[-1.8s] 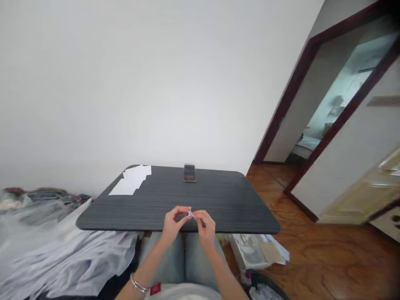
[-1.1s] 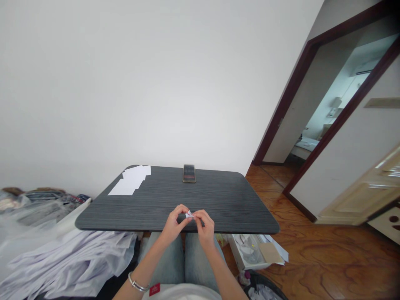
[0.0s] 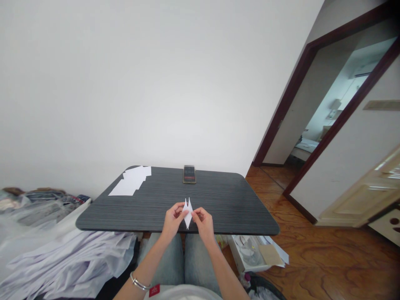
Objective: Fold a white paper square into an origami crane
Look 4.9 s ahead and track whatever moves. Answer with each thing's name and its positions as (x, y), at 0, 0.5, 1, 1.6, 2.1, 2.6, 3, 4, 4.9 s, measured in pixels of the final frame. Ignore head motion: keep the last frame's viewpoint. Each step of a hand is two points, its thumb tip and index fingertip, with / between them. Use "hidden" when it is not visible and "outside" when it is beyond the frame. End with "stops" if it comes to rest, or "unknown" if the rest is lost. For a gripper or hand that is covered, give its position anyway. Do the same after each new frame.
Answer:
folded white origami paper: (188, 213) (190, 211) (187, 209) (184, 206) (182, 207) stops
left hand: (189, 211)/(188, 205) (191, 213)/(190, 210) (187, 208)/(185, 212) (186, 207)/(183, 207) (186, 208)/(183, 203) (181, 204)/(182, 202) stops
right hand: (193, 212)/(192, 216) (194, 209)/(194, 215) (188, 214)/(188, 219) (185, 216)/(188, 215) (187, 216)/(186, 219) (186, 217)/(186, 220) (187, 212)/(186, 217) stops

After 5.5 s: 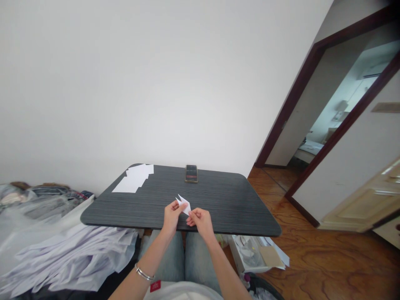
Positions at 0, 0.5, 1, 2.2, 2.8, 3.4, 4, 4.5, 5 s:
folded white origami paper: (185, 206) (187, 209) (188, 214) (188, 217) (189, 218) stops
left hand: (187, 204)/(187, 203) (187, 204)/(189, 206) (189, 206)/(189, 209) (189, 206)/(189, 210) (189, 208)/(189, 207) (190, 208)/(189, 208) (189, 208)/(191, 205) (189, 207)/(189, 208) (190, 208)/(189, 212)

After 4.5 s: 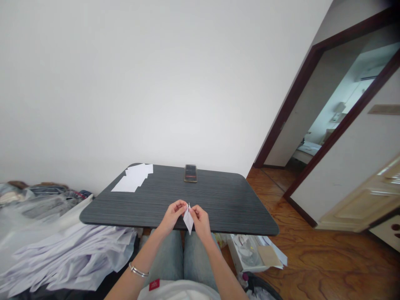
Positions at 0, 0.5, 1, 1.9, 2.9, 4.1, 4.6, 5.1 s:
folded white origami paper: (188, 218) (188, 219) (187, 220) (187, 220) (190, 220) (194, 213) stops

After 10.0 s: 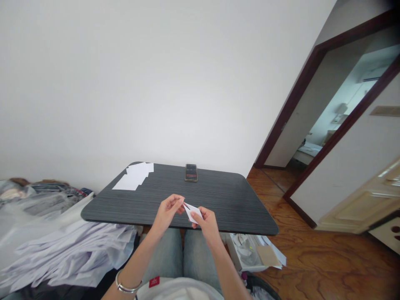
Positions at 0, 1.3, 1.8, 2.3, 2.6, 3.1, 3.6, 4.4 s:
left hand: (184, 201)/(186, 201) (186, 202)/(184, 196) (190, 208)/(187, 198) (189, 207)/(186, 198) (190, 208)/(190, 201) (191, 211)/(193, 209) stops
right hand: (191, 211)/(192, 217) (194, 210)/(192, 216) (194, 209)/(191, 215) (195, 210)/(197, 207) (197, 209)/(198, 207) (197, 212)/(198, 211) stops

